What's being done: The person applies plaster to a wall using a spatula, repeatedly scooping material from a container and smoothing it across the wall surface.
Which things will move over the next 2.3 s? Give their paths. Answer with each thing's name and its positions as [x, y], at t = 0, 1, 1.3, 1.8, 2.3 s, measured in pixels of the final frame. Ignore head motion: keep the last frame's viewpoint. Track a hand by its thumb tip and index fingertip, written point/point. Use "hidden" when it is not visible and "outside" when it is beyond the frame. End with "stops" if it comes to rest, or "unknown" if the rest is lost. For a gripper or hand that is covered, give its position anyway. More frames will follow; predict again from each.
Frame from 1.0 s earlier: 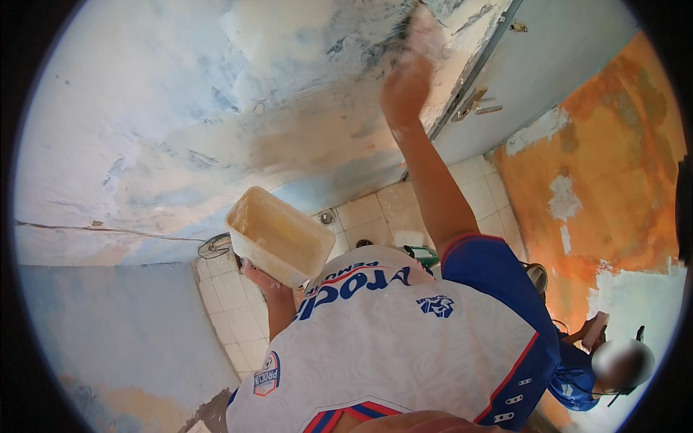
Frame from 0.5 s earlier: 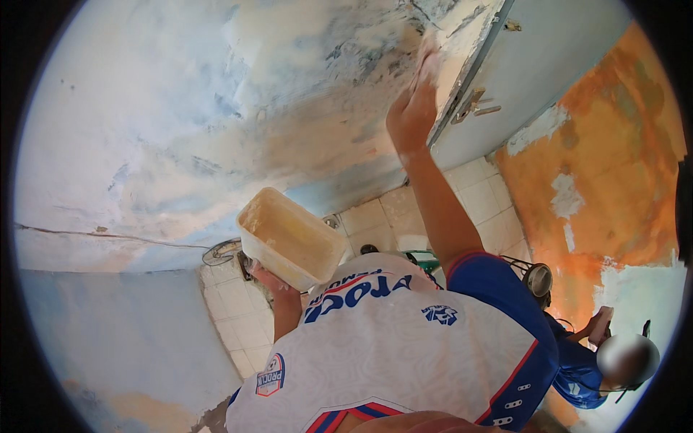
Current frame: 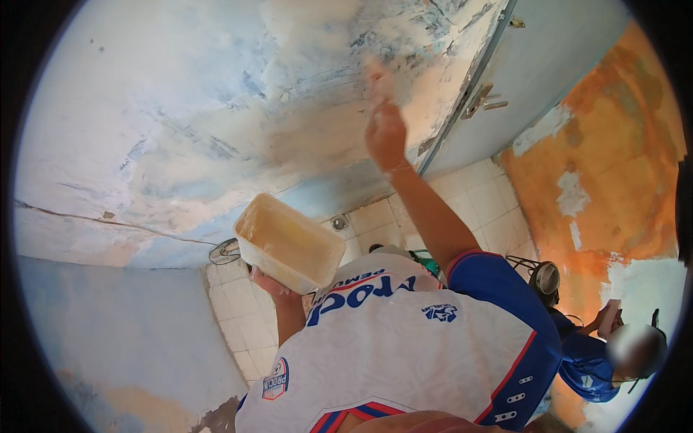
cream plastic plaster tub: [289, 244] [276, 255] [273, 261] [278, 253] [269, 259]
plaster-covered spatula: [376, 78] [329, 143] [445, 37] [392, 64] [335, 147]
left hand: [256, 259]/[264, 236] [250, 272]/[258, 250] [248, 279]/[256, 258] [252, 266]/[259, 246] [245, 276]/[252, 253]
right hand: [375, 106]/[377, 86] [342, 147]/[338, 131] [419, 66]/[423, 56] [396, 102]/[396, 88] [351, 160]/[349, 150]

